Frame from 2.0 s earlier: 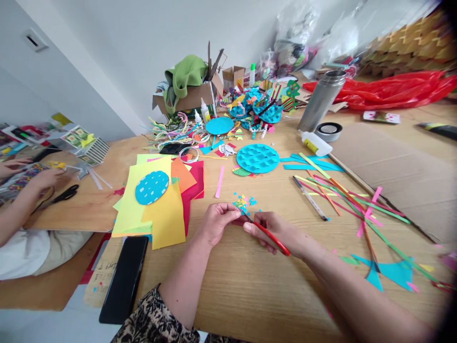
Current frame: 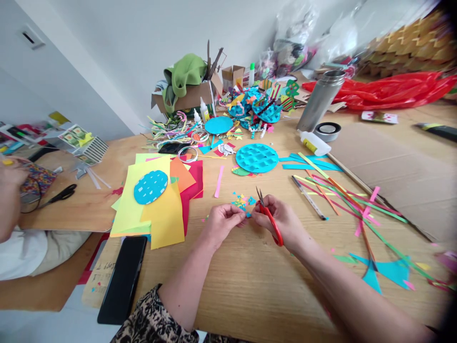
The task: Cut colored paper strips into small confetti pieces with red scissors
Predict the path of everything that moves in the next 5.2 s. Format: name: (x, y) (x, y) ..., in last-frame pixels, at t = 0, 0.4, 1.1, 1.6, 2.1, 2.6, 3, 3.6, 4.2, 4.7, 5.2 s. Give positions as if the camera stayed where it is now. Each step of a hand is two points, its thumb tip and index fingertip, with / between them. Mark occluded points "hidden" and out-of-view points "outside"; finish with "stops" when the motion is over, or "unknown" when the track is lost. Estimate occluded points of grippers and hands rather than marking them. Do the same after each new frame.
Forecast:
red-handled scissors: (270, 218) (270, 218) (259, 229) stops
small blue paper strip: (248, 214) (248, 216) (237, 206) stops
left hand: (249, 214)/(246, 216) (251, 217)/(246, 218) (238, 205)/(238, 208) stops
right hand: (249, 216)/(261, 212) (248, 216)/(260, 213) (237, 219)/(249, 231) (235, 224)/(250, 232) stops

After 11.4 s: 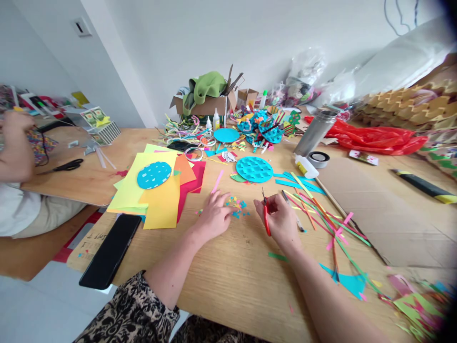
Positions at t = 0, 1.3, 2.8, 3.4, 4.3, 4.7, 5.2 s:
red-handled scissors: (266, 213) (251, 218) (260, 212) (258, 211) (272, 205) stops
left hand: (227, 213)/(238, 209) (222, 208)/(236, 191) (225, 210)/(229, 203) (239, 214)/(233, 197) (245, 222)/(249, 214) (217, 193)/(217, 189) (220, 199)/(223, 196)
right hand: (257, 203)/(267, 209) (247, 215)/(250, 212) (255, 209)/(259, 205) (253, 209)/(256, 203) (271, 198)/(275, 197) stops

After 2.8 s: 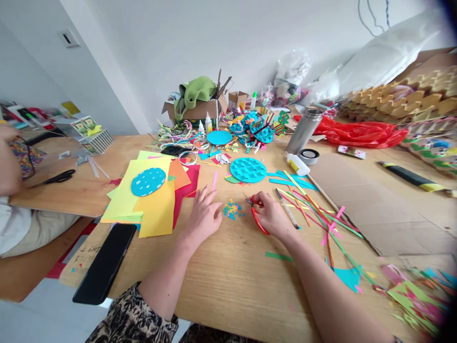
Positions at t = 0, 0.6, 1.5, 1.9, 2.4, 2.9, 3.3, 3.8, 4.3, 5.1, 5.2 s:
red-handled scissors: (255, 212) (253, 211) (266, 205) (268, 204) (265, 204) (263, 206) (266, 204) (259, 205) (282, 202) (297, 212) (300, 211)
pink paper strip: (214, 181) (214, 181) (214, 181) (214, 181) (214, 181) (214, 181) (220, 190) (229, 204) (240, 222) (248, 215) (251, 209)
left hand: (221, 212)/(224, 205) (234, 216)/(228, 199) (241, 223)/(244, 215) (211, 196)/(212, 192) (216, 202)/(218, 198) (208, 200)/(215, 195) (217, 183)/(213, 183) (220, 178)/(215, 179) (250, 217)/(249, 216) (246, 206)/(253, 213) (231, 191)/(253, 203)
right hand: (250, 210)/(253, 206) (249, 210)/(250, 203) (264, 198)/(268, 197) (266, 196)/(271, 197) (264, 197)/(268, 198) (262, 198)/(266, 199) (261, 200)/(265, 198) (261, 201)/(264, 199) (264, 195)/(263, 200) (277, 206)/(285, 207) (281, 203)/(286, 207)

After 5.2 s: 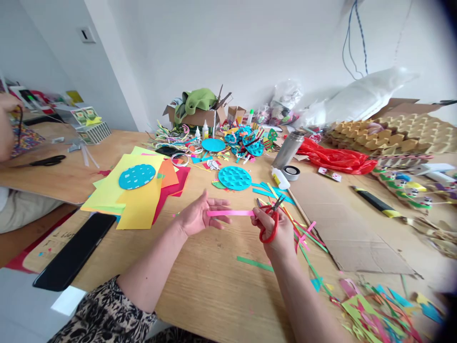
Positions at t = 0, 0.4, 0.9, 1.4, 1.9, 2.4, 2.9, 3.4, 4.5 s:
red-handled scissors: (271, 218) (262, 224) (255, 224) (250, 226) (249, 232) (239, 238) stops
pink paper strip: (230, 213) (226, 209) (219, 201) (225, 200) (219, 195) stops
left hand: (211, 192)/(231, 206) (234, 212)/(239, 213) (228, 208)/(228, 212) (231, 209)/(231, 213) (223, 203)/(221, 205) stops
right hand: (255, 208)/(260, 213) (249, 212)/(255, 215) (238, 216)/(246, 218) (235, 219)/(245, 220) (236, 216)/(238, 226) (223, 227)/(232, 241) stops

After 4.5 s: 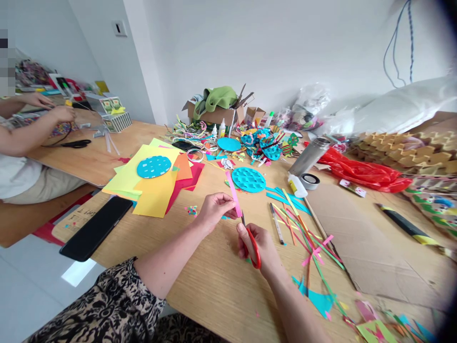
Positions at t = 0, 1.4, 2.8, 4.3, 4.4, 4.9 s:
pink paper strip: (234, 193) (234, 194) (237, 199) (238, 204) stops

